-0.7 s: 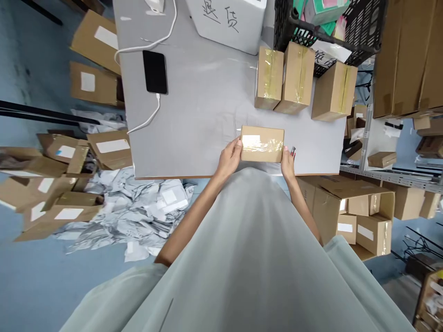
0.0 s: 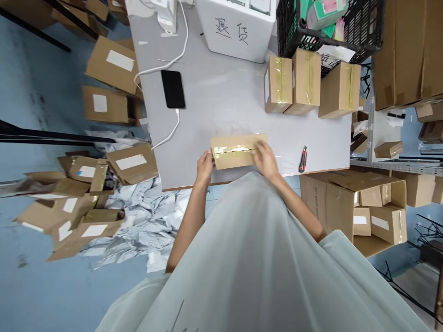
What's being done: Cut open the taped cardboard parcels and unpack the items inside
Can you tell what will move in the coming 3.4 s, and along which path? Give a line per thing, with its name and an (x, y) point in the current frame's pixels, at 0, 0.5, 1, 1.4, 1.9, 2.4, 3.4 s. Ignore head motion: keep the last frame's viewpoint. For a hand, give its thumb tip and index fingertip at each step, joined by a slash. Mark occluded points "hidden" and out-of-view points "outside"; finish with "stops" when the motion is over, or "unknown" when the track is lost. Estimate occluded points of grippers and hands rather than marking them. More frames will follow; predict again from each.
small taped cardboard parcel: (239, 151) (263, 142) (260, 152) (263, 147) (261, 141) stops
left hand: (211, 148)/(216, 151) (240, 145)/(242, 138) (250, 166)/(241, 156) (263, 160)/(259, 156) (264, 164)/(262, 153) (252, 165)/(231, 143) (259, 139)/(250, 134)
right hand: (251, 152)/(250, 146) (291, 144)/(284, 147) (278, 166)/(283, 150) (275, 157)/(270, 152) (270, 142)/(268, 123) (290, 140)/(288, 125) (271, 146)/(274, 135)

